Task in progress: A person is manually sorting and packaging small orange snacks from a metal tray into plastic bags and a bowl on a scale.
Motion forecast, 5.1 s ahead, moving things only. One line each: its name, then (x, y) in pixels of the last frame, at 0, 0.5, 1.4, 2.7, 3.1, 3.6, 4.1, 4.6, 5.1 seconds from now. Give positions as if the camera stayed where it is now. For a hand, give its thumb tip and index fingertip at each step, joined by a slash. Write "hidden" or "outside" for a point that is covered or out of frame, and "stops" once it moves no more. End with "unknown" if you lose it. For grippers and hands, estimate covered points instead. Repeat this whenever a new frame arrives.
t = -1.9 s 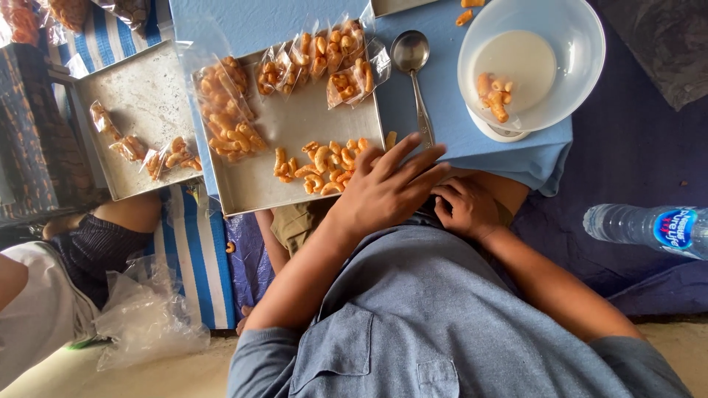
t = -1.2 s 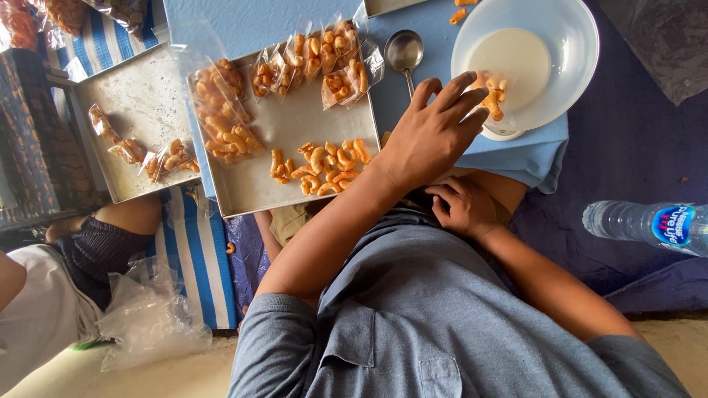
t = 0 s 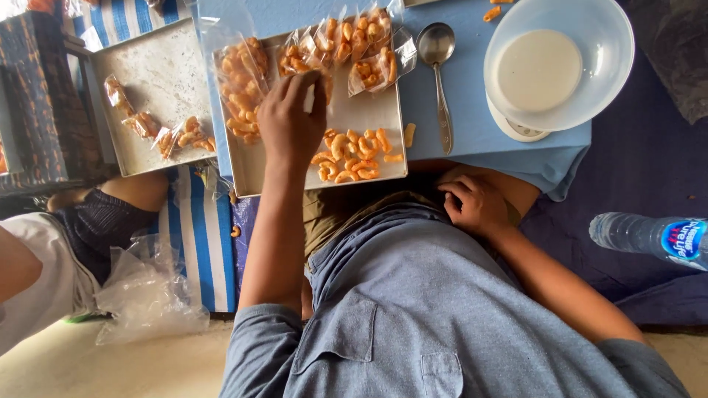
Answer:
small clear bag of orange snacks: (321, 86) (338, 76) stops
small clear bag of orange snacks: (190, 133) (190, 133) (190, 133) (190, 133) (188, 117) (165, 108) (344, 157) (415, 173) (433, 138)
left hand: (322, 81)/(323, 79) (273, 111)/(266, 102) (194, 139)/(188, 131) (193, 130)/(169, 119) (204, 128)/(183, 113) (165, 118)/(158, 110) (329, 171)/(336, 159) (413, 172)/(437, 147) (429, 166)/(423, 122)
right hand: (448, 194)/(442, 190) (448, 194)/(440, 189) (447, 195)/(438, 190) (437, 208)/(429, 200) (438, 208)/(430, 201) (438, 206)/(428, 198) (410, 197)/(407, 138) (413, 189)/(410, 149) (435, 174)/(452, 119)

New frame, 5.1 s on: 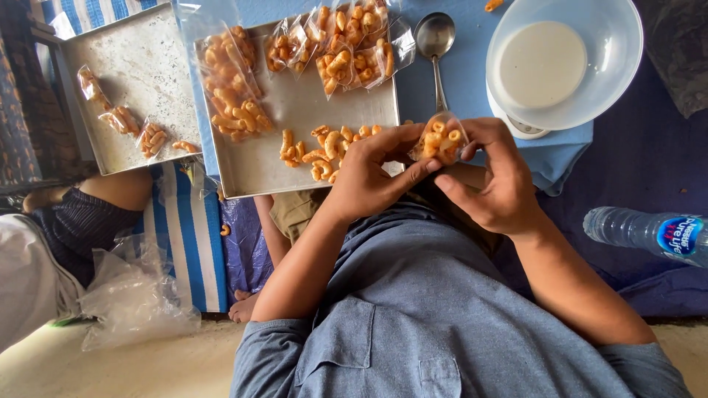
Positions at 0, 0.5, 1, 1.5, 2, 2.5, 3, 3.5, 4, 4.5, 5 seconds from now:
small clear bag of orange snacks: (441, 140) (487, 138) (614, 51) (620, 47) stops
left hand: (435, 169)/(428, 122) (442, 172)/(442, 120) (440, 165)/(443, 127) (515, 259)/(546, 138) (439, 346)/(520, 278) (346, 367)/(451, 351) (431, 258)/(470, 243) (450, 263)/(471, 239) (449, 259)/(466, 235) (422, 250)/(462, 225) (383, 234)/(388, 193)
right hand: (441, 177)/(459, 119) (518, 118)/(522, 117) (663, 40)/(699, 23) (512, 153)/(531, 73) (431, 283)/(451, 169) outside/(394, 297) (481, 281)/(382, 195) (460, 266)/(381, 189) (462, 247)/(392, 174) (478, 243)/(378, 181) (516, 280)/(399, 188)

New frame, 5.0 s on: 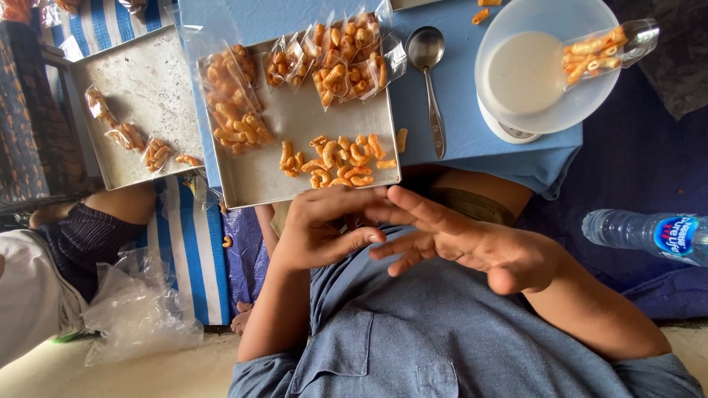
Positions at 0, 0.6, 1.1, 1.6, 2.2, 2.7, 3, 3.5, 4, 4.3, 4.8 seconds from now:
small clear bag of orange snacks: (598, 55) (598, 55) (598, 55) (598, 55) (598, 55) (598, 55) (598, 55) (598, 55) (598, 55) (598, 54) (552, 64)
left hand: (379, 240)/(383, 200) (406, 245)/(383, 238) (384, 248)/(406, 229) (398, 256)/(396, 241) (408, 250)/(403, 244) (408, 242)/(424, 227) (409, 241)/(433, 211) (410, 245)/(435, 203) (407, 244)/(419, 192) (406, 244)/(418, 198) (398, 239)/(409, 194)
right hand: (507, 280)/(393, 195) (436, 302)/(382, 204) (453, 309)/(397, 183) (410, 323)/(388, 185) (413, 298)/(404, 173) (464, 273)/(431, 158) (490, 277)/(463, 153) (507, 264)/(480, 142) unknown

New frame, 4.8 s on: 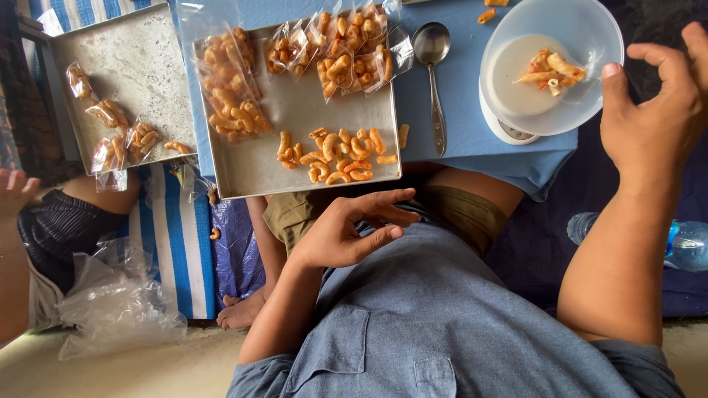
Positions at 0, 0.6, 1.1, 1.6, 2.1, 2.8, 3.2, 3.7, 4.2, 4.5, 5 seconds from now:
small clear bag of orange snacks: (552, 72) (552, 72) (552, 72) (552, 72) (548, 62) (360, 161) (370, 164) (364, 165) (369, 171) stops
left hand: (401, 233)/(413, 190) (404, 233)/(416, 191) (403, 235)/(415, 192) (401, 233)/(415, 192) (395, 213)/(406, 181) (373, 184)/(359, 155) (383, 184)/(371, 164) (371, 176)/(364, 160) (369, 171)/(369, 160) (370, 172)/(373, 164) (370, 169)/(375, 165)
right hand: (613, 69)/(631, 53) (595, 87)/(615, 87) (568, 86)/(583, 89) (549, 84)/(570, 92) (561, 71)/(568, 77) (369, 181)/(376, 148) (375, 153)/(383, 164) (364, 149)/(375, 154) (373, 155)/(378, 158) (375, 150)/(383, 164) (374, 150)/(383, 166)

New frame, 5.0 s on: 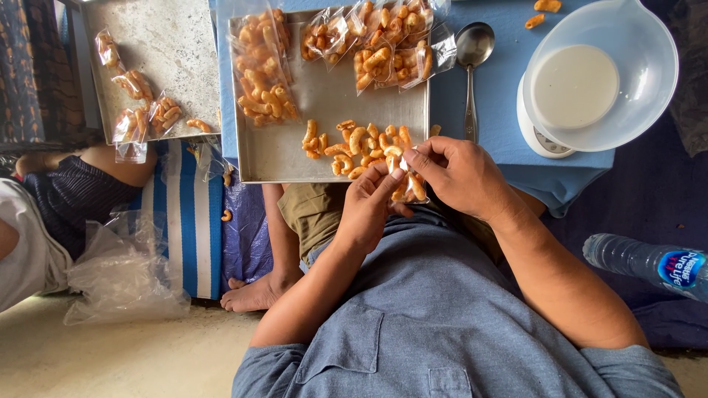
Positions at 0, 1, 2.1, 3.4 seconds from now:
small clear bag of orange snacks: (405, 175) (402, 150) (649, 64) (649, 64)
left hand: (401, 170)/(405, 165) (408, 169)/(393, 136) (421, 196)/(418, 157) (312, 206)/(296, 185)
right hand: (408, 150)/(414, 167) (422, 158)/(421, 138) (702, 93)/outside (673, 107)/outside

